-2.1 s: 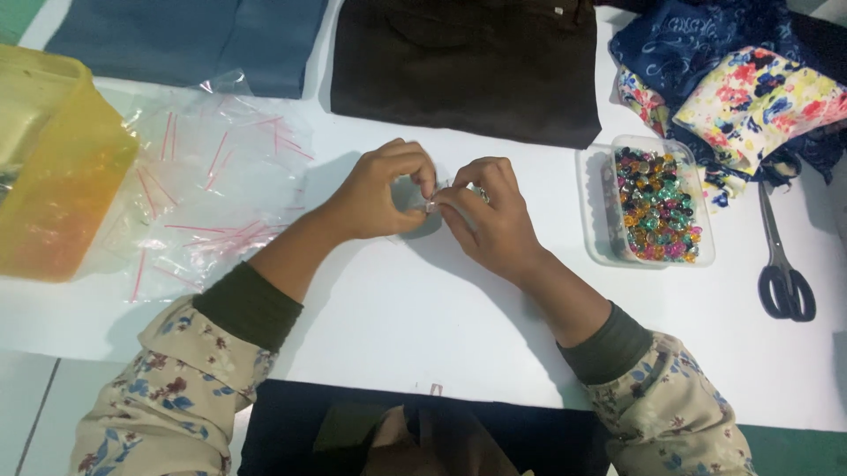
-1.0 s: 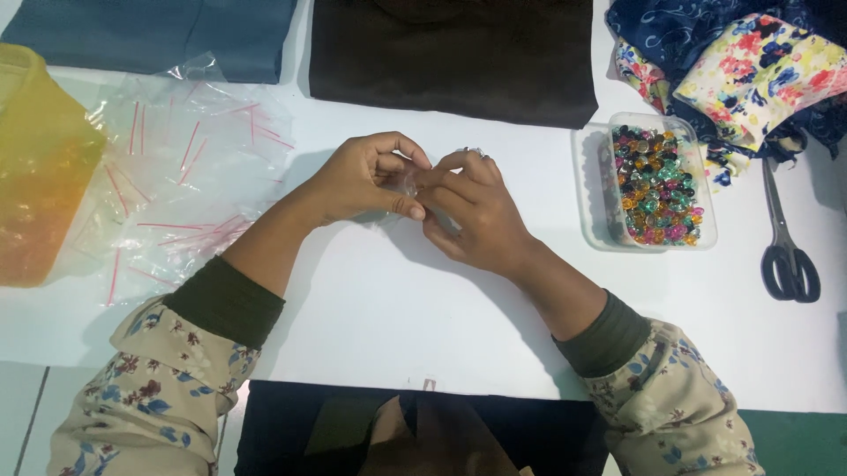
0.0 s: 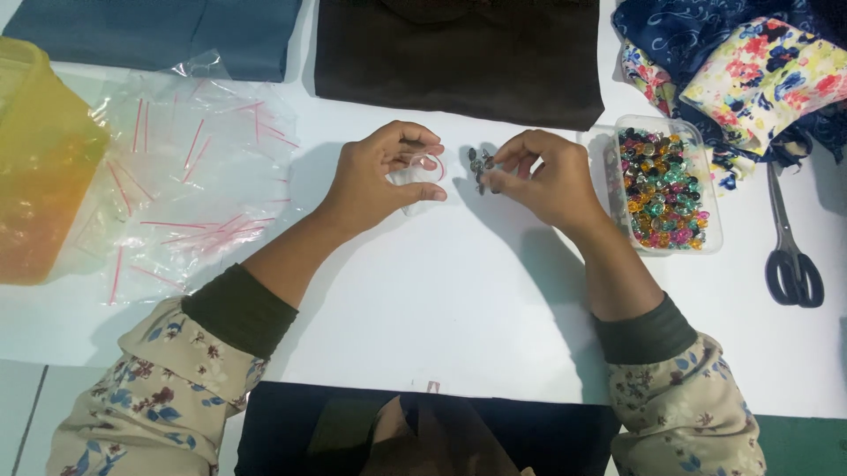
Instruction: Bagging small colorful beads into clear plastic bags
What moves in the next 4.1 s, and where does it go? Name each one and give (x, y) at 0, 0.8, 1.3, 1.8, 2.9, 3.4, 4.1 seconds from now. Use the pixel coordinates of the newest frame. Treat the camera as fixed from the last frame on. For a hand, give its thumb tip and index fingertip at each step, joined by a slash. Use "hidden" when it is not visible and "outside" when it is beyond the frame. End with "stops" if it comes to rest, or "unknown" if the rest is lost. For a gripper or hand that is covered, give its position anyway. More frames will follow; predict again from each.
small clear zip bag: (418, 177) (438, 188) (430, 175) (426, 168) (430, 180) (431, 181) (440, 184)
left hand: (444, 196)/(434, 143) (465, 210)/(458, 157) (455, 185)/(435, 132) (455, 177)/(429, 122) (456, 188)/(440, 127) (458, 191)/(441, 129) (464, 200)/(452, 141)
right hand: (491, 176)/(497, 159) (464, 181)/(479, 162) (481, 178)/(484, 168) (467, 172)/(477, 162) (490, 180)/(486, 167) (500, 174)/(496, 165) (490, 167)/(484, 157)

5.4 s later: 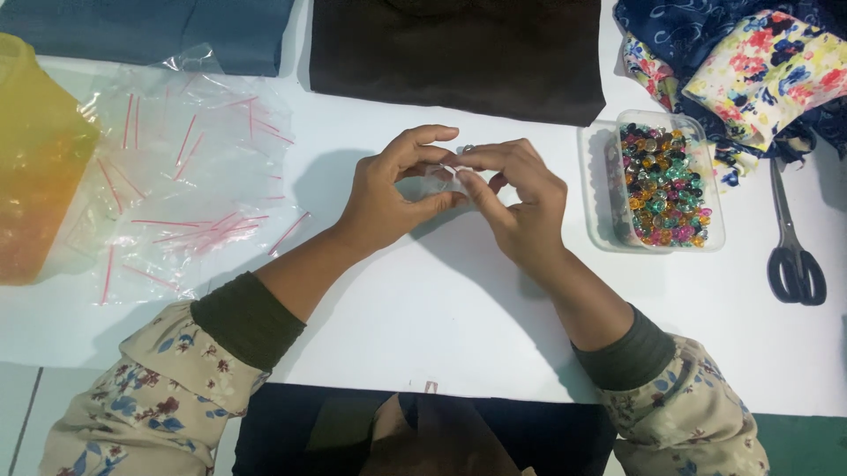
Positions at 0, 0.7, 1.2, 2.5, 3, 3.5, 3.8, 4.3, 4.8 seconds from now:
left hand: (467, 200)/(453, 137) (464, 201)/(450, 140) (463, 200)/(452, 140) (464, 198)/(452, 134) (463, 196)/(449, 131) (467, 199)/(454, 136) (464, 200)/(453, 133) (468, 203)/(443, 116) (466, 200)/(439, 115)
right hand: (459, 172)/(457, 158) (492, 163)/(486, 148) (493, 167)/(488, 158) (477, 170)/(468, 155) (475, 166)/(479, 135) (492, 144)/(495, 118) (489, 164)/(486, 117) (485, 149)/(501, 109) (480, 154)/(469, 125)

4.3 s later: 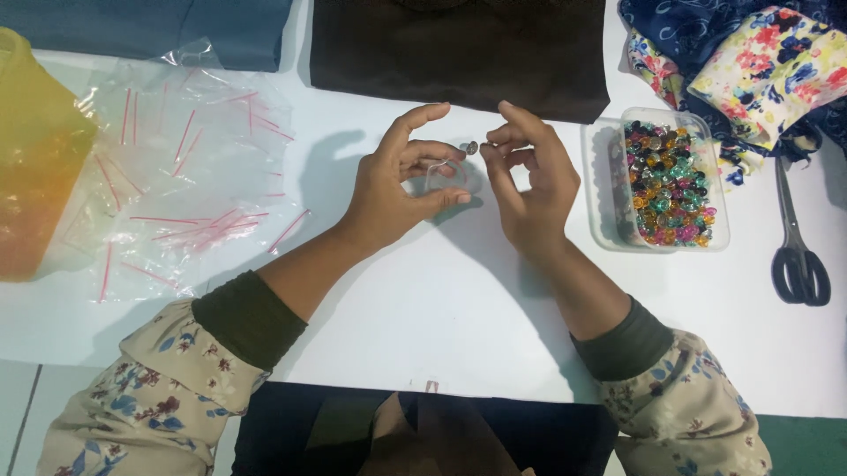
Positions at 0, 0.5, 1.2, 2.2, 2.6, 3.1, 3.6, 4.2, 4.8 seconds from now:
small clear zip bag: (439, 182) (444, 182) (440, 178) (448, 167) (454, 164) (466, 186) (464, 182) (408, 210) (4, 241)
left hand: (470, 200)/(445, 112) (468, 197)/(441, 111) (463, 190)/(435, 104) (461, 177)/(447, 114) (461, 183)/(464, 161) (463, 193)/(467, 191) (461, 200)/(463, 188) (404, 185)/(408, 187) (51, 309)/outside
right hand: (488, 146)/(504, 105) (482, 151)/(472, 121) (481, 156)/(472, 139) (463, 173)/(460, 170) (474, 163)/(475, 154) (480, 154)/(488, 128) (476, 154)/(482, 157) (421, 191)/(427, 181) (25, 212)/(39, 194)

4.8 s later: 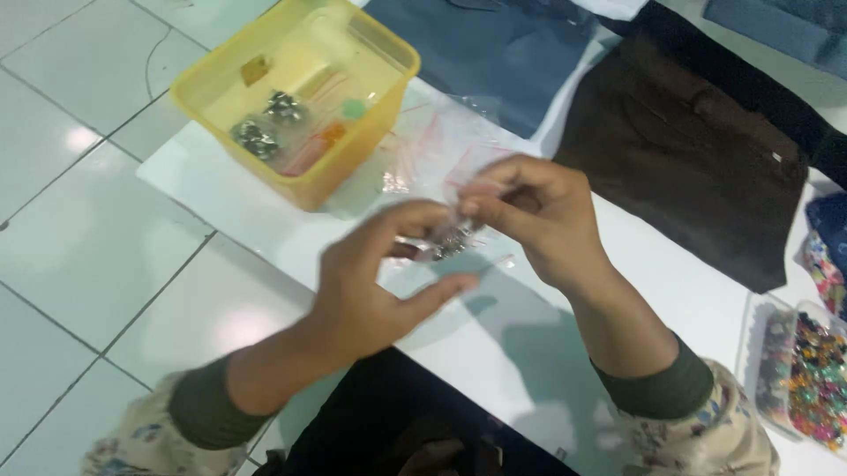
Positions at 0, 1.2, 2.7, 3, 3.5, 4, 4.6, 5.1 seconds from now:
small clear zip bag: (457, 222) (299, 99) hidden hidden hidden hidden hidden hidden
left hand: (472, 282)/(444, 215) (267, 96)/(281, 93) (781, 399)/(802, 382) (783, 404)/(801, 388) (803, 400)/(819, 386) (787, 390)/(794, 385) (809, 384)/(816, 384) (725, 348)/(732, 341)
right hand: (464, 206)/(470, 196) (378, 76)/(317, 74) (839, 411)/(844, 382) (835, 407)/(836, 381) outside (832, 408)/(841, 387) (822, 399)/(837, 382) (750, 357)/(757, 353)

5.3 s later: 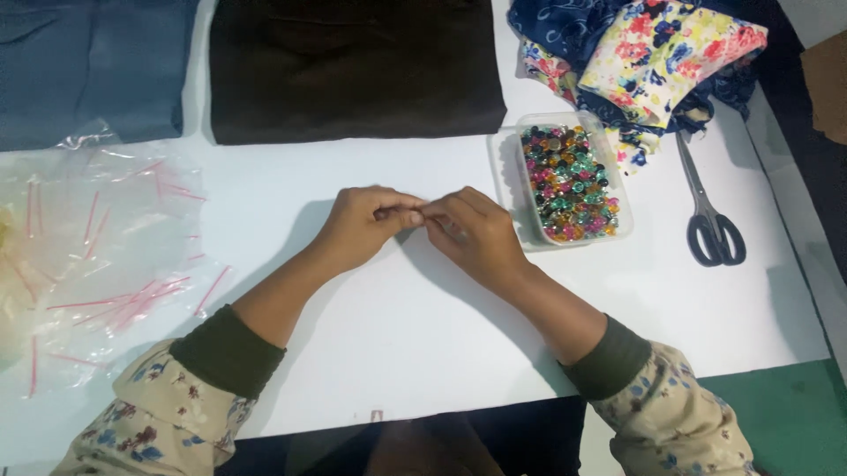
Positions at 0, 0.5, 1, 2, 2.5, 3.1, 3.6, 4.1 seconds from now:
amber bead: hidden hidden hidden hidden hidden (548, 173) (385, 201) (373, 190)
left hand: (420, 217)/(426, 206) (378, 184)/(384, 176) (377, 188)/(381, 148) (549, 183)/(555, 177) (545, 187)/(551, 181) (548, 182)/(550, 170) (380, 206)/(380, 197) (371, 196)/(371, 183)
right hand: (430, 217)/(424, 212) (410, 191)/(405, 184) (395, 181)/(388, 171) (562, 202)/(563, 182) (566, 199)/(563, 184) (565, 183)/(570, 172) (425, 227)/(424, 218) (396, 192)/(392, 179)

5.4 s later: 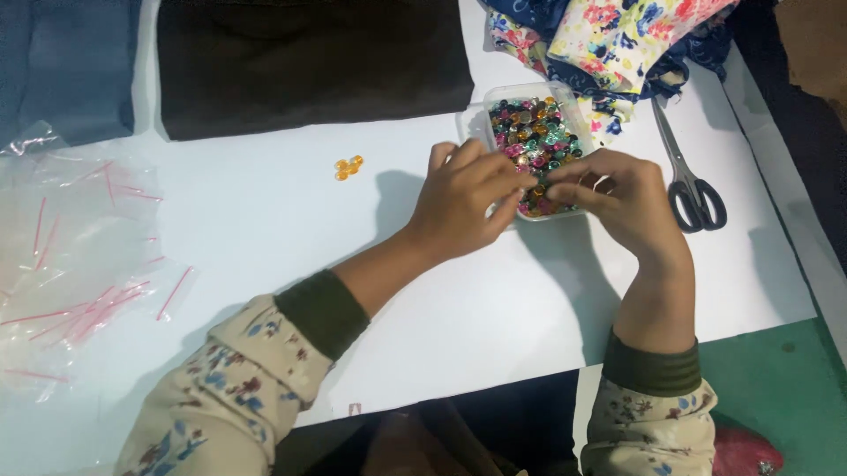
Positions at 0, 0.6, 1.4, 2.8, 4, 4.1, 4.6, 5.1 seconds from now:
left hand: (519, 192)/(527, 184) (527, 190)/(538, 180) (524, 173)/(523, 167) (335, 188)/(333, 174) (545, 166)/(554, 155) (543, 166)/(548, 156) (541, 163)/(547, 148) (540, 162)/(542, 154)
right hand: (544, 190)/(550, 172) (552, 205)/(552, 184) (542, 173)/(552, 155) (364, 185)/(356, 172) (591, 161)/(589, 141) (586, 166)/(582, 148) (568, 170)/(568, 152) (567, 169)/(563, 150)

